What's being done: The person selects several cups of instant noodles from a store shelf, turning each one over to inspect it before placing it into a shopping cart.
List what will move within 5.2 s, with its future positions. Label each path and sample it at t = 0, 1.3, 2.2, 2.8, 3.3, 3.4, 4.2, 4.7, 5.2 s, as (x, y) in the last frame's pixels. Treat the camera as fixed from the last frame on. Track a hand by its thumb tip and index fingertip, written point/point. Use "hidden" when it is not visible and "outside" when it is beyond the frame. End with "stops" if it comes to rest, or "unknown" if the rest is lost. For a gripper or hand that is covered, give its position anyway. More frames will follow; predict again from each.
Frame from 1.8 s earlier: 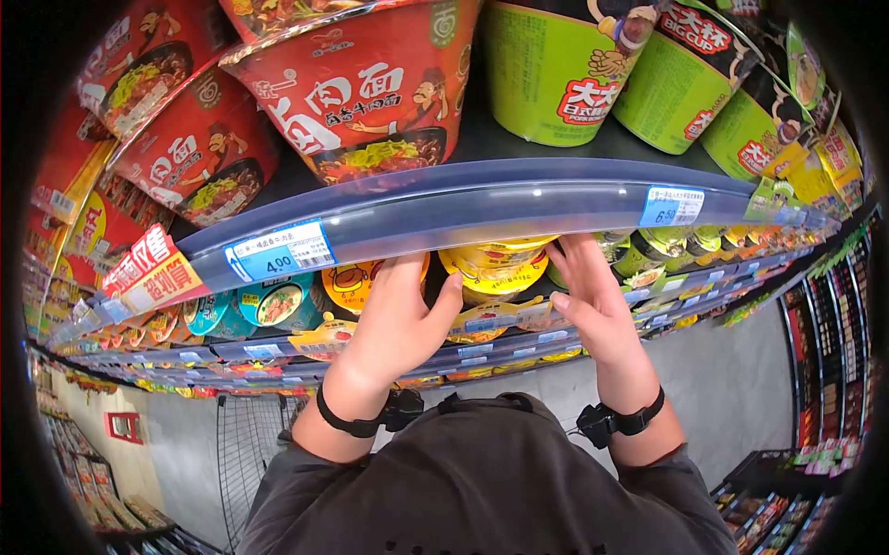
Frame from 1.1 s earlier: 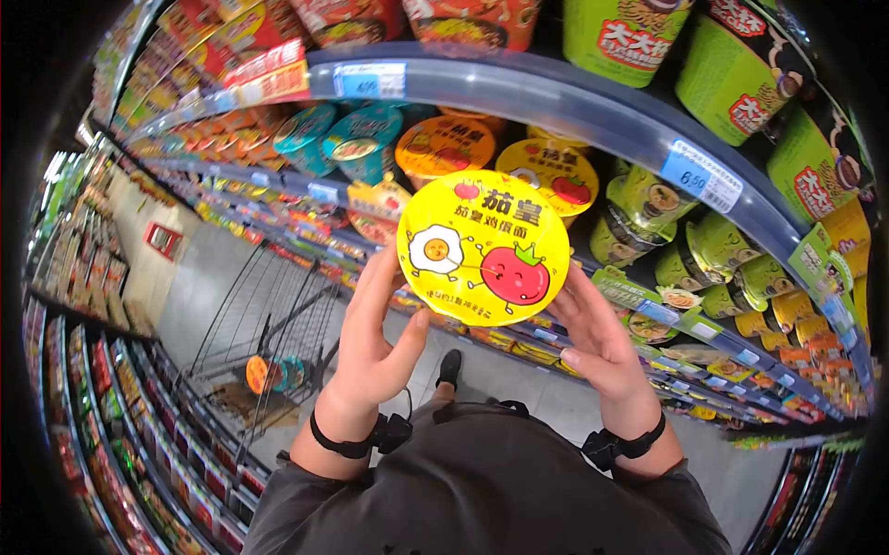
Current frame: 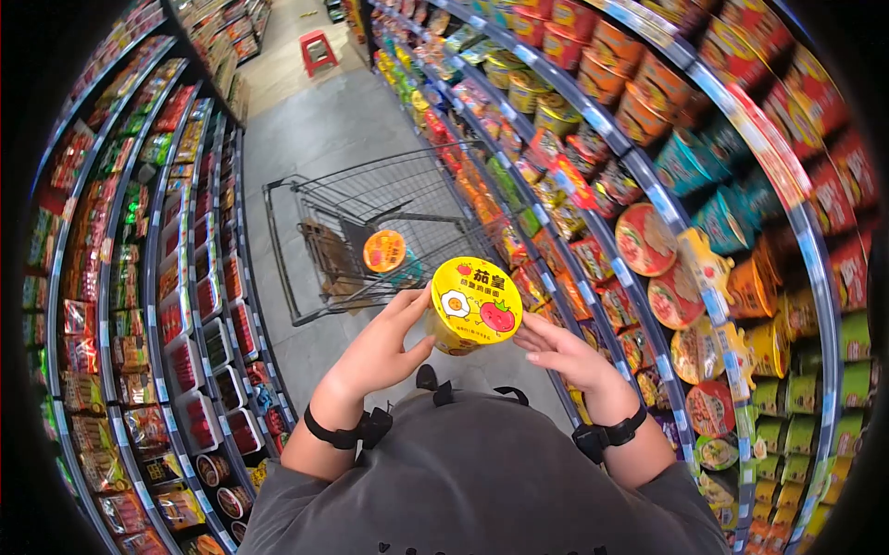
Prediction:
yellow tomato egg noodle cup: (475, 302) (421, 199) (436, 248) stops
left hand: (431, 342)/(437, 288) (404, 197)/(400, 195) (430, 254)/(423, 263) (390, 195)/(392, 194) (314, 251)/(319, 242) (325, 252)/(331, 243) (533, 294)/(546, 283) (674, 365)/(687, 357) (749, 351)/(763, 330)
right hand: (530, 359)/(514, 312) (436, 198)/(432, 201) (438, 221)/(435, 230) (456, 215)/(454, 221) (484, 267)/(478, 265) (498, 287)/(491, 282) (623, 439)/(621, 426) (668, 495)/(669, 480) (750, 429)/(768, 403)

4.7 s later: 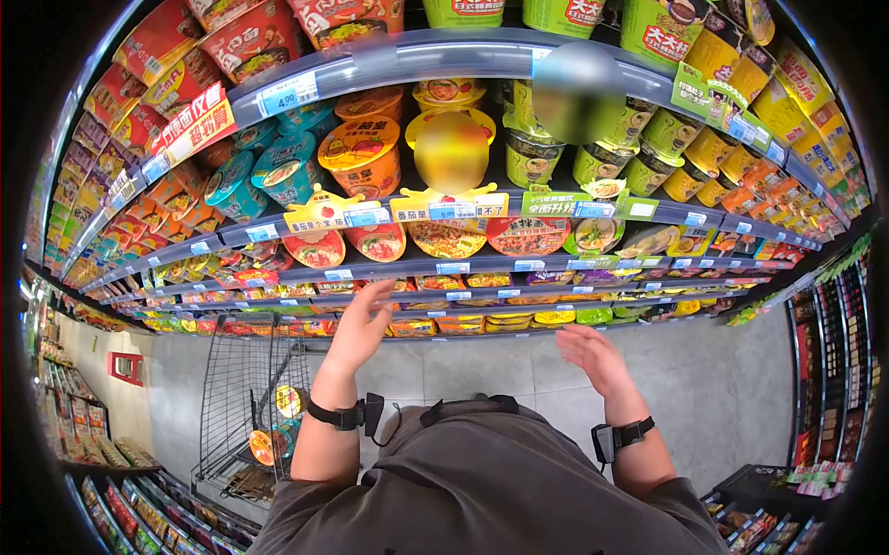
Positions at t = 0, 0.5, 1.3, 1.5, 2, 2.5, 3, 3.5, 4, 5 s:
yellow tomato egg noodle cup: (450, 148) (450, 148) (448, 150) (449, 148) (459, 212) (400, 309) (247, 404) (212, 443) (222, 407) (268, 400)
left hand: (387, 306)/(392, 282) (399, 208)/(393, 170) (417, 190)/(403, 137) (423, 193)/(401, 141) (414, 285)/(390, 220) (363, 372)/(357, 316) (246, 450)/(226, 416) (220, 478)/(203, 457) (222, 431)/(218, 421) (259, 406)/(265, 411)
right hand: (582, 340)/(568, 328) (517, 231)/(507, 181) (487, 196)/(491, 139) (493, 207)/(494, 144) (531, 291)/(520, 217) (478, 354)/(450, 299) (285, 420)/(272, 386) (222, 440)/(221, 424) (220, 396)/(226, 389) (267, 396)/(275, 399)

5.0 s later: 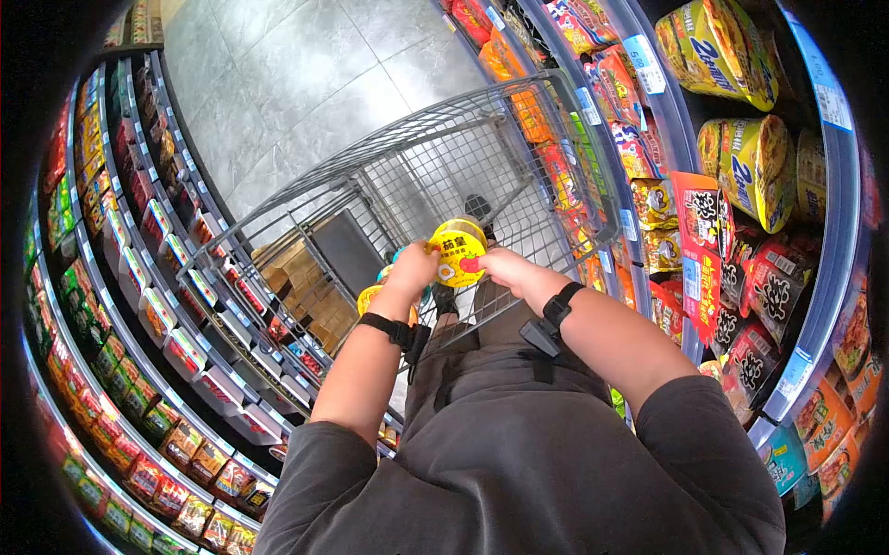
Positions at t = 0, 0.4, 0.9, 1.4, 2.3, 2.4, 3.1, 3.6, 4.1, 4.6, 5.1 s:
orange tomato beef noodle cup: (737, 503) (737, 503) (737, 503) (737, 503) (737, 503) (737, 503) (737, 503) (737, 504) (727, 528) (668, 533) (620, 531)
left hand: (436, 249)/(429, 247) (432, 255)/(422, 254) (380, 317)/(375, 288) (352, 420)/(354, 401) (600, 493)/(615, 482) (616, 495)/(631, 486) (692, 532)/(715, 526) (721, 515)/(747, 500) (709, 538)/(735, 534) (636, 545)/(667, 544) (586, 547)/(616, 547)
right hand: (468, 261)/(465, 261) (464, 263)/(465, 262) (524, 298)/(513, 285) (559, 424)/(552, 408) (603, 495)/(605, 485) (608, 499)/(609, 487) (660, 545)/(678, 532) (712, 524)/(738, 508) (695, 541)/(725, 532) (638, 546)/(672, 530) (610, 541)/(636, 519)

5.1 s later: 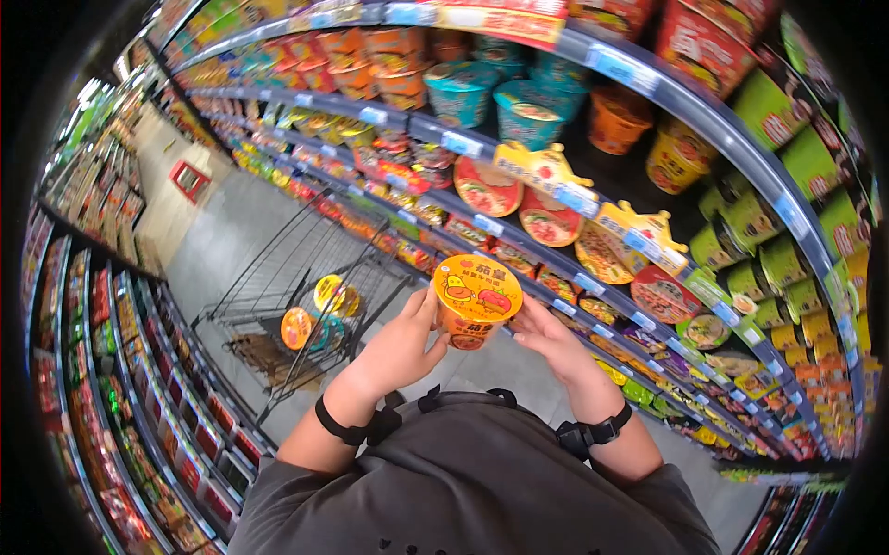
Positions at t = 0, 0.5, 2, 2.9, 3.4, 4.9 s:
orange tomato beef noodle cup: (476, 296) (305, 325) (310, 282) (315, 291) stops
left hand: (444, 338)/(440, 278) (284, 356)/(281, 321) (297, 292)/(298, 294) (275, 294)/(273, 289) (251, 338)/(250, 326) (458, 259)/(464, 237)
right hand: (515, 338)/(511, 288) (333, 340)/(334, 319) (307, 267)/(314, 273) (321, 261)/(328, 262) (345, 296)/(347, 295) (602, 325)/(591, 313)

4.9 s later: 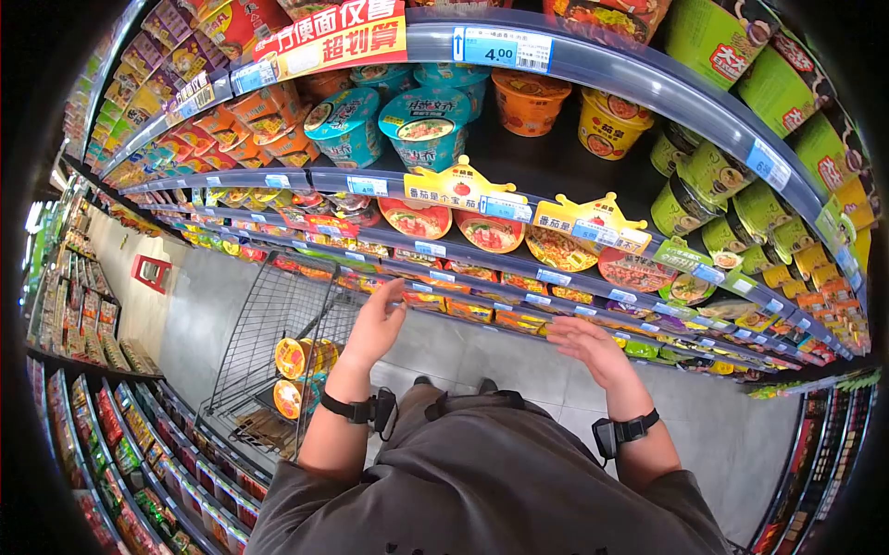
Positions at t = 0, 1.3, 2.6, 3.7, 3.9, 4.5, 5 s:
teal noodle cup: (425, 129) (426, 135) (297, 373) (205, 394) (222, 377) (287, 370) (297, 373)
left hand: (402, 309)/(401, 283) (388, 160)/(380, 112) (291, 422)/(258, 379) (214, 424)/(198, 408) (224, 397)/(218, 389) (283, 379)/(290, 384) (293, 381)/(300, 387)
right hand: (571, 332)/(557, 320) (467, 167)/(470, 122) (351, 396)/(327, 349) (209, 386)/(214, 380) (220, 367)/(223, 363) (284, 359)/(293, 360) (293, 362)/(304, 363)

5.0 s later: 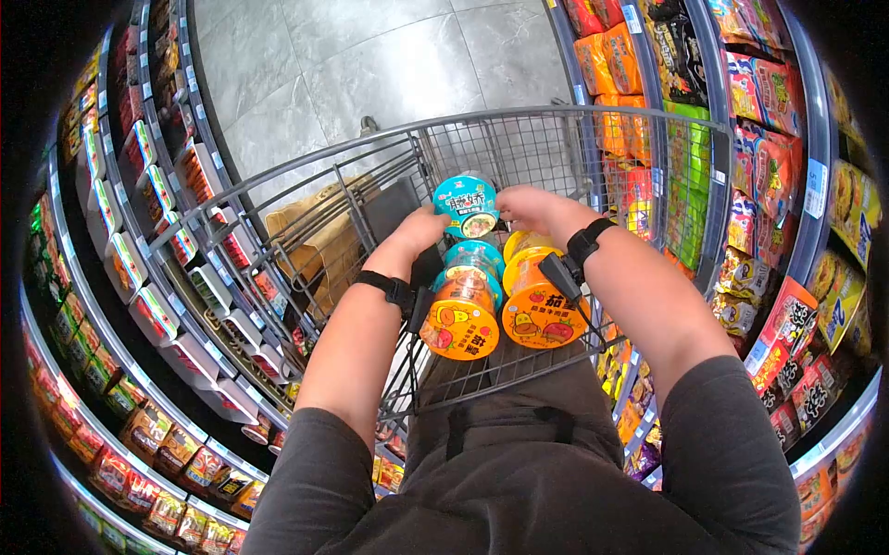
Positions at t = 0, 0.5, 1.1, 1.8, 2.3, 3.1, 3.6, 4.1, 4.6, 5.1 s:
teal noodle cup: (773, 519) (773, 519) (773, 519) (773, 519) (773, 519) (775, 519) (767, 535) outside outside outside
left hand: (448, 216)/(436, 210) (424, 226)/(418, 199) (318, 478)/(306, 456) (530, 538)/(557, 523) (670, 533)/(693, 524) (767, 517)/(791, 507) (754, 541)/(781, 542) outside outside outside
right hand: (489, 207)/(490, 203) (549, 183)/(538, 178) (607, 448)/(602, 422) (624, 509)/(628, 497) (663, 551)/(672, 539) (740, 537)/(768, 519) (737, 538)/(765, 527) outside/(714, 551) outside/(659, 553) outside

